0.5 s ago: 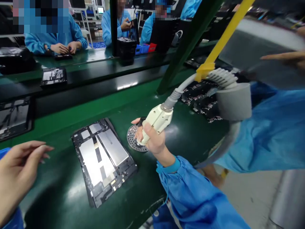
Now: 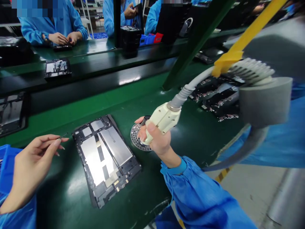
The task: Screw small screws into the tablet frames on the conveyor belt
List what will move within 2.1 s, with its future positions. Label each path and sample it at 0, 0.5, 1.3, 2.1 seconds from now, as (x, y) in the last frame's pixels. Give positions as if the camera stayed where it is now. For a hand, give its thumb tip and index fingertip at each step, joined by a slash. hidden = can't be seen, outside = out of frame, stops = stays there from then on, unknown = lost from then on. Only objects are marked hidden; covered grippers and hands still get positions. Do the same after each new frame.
cream electric screwdriver: (162, 121) (132, 116) (76, 106) (58, 113)
left hand: (62, 141)/(59, 139) (72, 134)/(71, 135) (82, 133)/(82, 135) (81, 135)/(83, 137)

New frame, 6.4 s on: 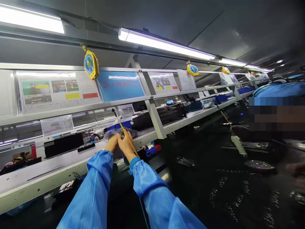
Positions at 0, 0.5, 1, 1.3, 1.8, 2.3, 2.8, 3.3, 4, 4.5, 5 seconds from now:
small clear parts bag: hidden (104, 143) outside outside outside outside outside outside outside outside outside
small clear parts bag: hidden (105, 145) outside hidden hidden hidden hidden hidden hidden hidden hidden
large clear plastic bag: (122, 134) (122, 138) (117, 145) stops
left hand: (125, 139)/(124, 136) (95, 147)/(97, 141) outside outside outside outside outside outside outside outside outside
right hand: (120, 134)/(123, 130) (123, 137)/(121, 138) outside unknown

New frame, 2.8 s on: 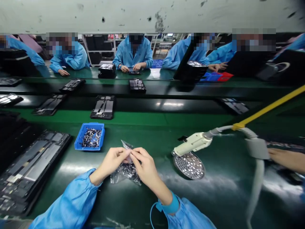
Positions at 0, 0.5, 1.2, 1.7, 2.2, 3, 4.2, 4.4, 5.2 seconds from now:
small clear parts bag: (127, 151) (128, 154) (134, 154) (129, 148) (126, 147) (102, 134) (130, 147) stops
left hand: (132, 151)/(131, 157) (134, 155)/(132, 159) (139, 155)/(133, 161) (118, 148)/(117, 152) (120, 140)/(120, 138) (88, 136)/(90, 130) (122, 172)/(117, 180) (131, 174)/(123, 181) (122, 169)/(114, 175)
right hand: (131, 154)/(125, 150) (127, 160)/(127, 151) (141, 156)/(136, 157) (144, 150)/(141, 150) (128, 156)/(127, 145) (92, 123)/(99, 126) (131, 171)/(130, 172) (121, 181)/(127, 178) (130, 189)/(132, 160)

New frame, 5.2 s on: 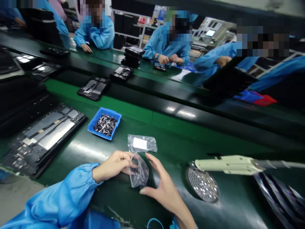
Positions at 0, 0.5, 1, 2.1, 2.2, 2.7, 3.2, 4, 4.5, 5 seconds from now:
small clear parts bag: (142, 143) (142, 143) (142, 143) (142, 143) (142, 143) (142, 143) (142, 139) (129, 142) hidden hidden
small clear parts bag: (139, 170) (130, 128) (112, 126) (108, 114) (111, 111) (151, 130) (151, 136) (136, 142) hidden hidden
left hand: (136, 165)/(125, 168) (113, 128)/(109, 133) (103, 124)/(105, 123) (96, 127)/(102, 118) (95, 126)/(101, 118) (110, 130)/(115, 126) (133, 141)/(139, 133) (131, 130)/(124, 134) unknown
right hand: (137, 186)/(143, 158) (146, 125)/(142, 122) (111, 106)/(117, 111) (108, 94)/(117, 109) (112, 92)/(122, 107) (169, 124)/(166, 134) (165, 134)/(163, 136) (132, 140)/(133, 129) (230, 149)/(228, 139) unknown

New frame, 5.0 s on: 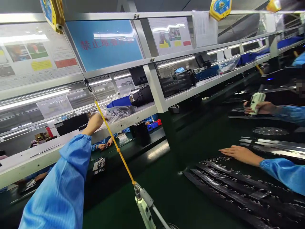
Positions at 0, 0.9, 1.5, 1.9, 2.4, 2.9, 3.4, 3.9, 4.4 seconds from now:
right hand: (239, 133)/(224, 143) outside outside outside outside outside outside outside (59, 228)/(69, 225)

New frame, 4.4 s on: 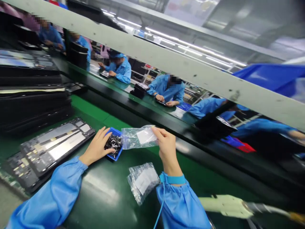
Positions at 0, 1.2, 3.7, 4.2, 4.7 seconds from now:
small clear parts bag: (142, 183) (136, 179) hidden hidden hidden
small clear parts bag: (140, 137) (145, 176) hidden hidden hidden
left hand: (115, 149)/(113, 135) (137, 192)/(136, 158) unknown
right hand: (151, 128)/(150, 130) (150, 186)/(151, 186) unknown

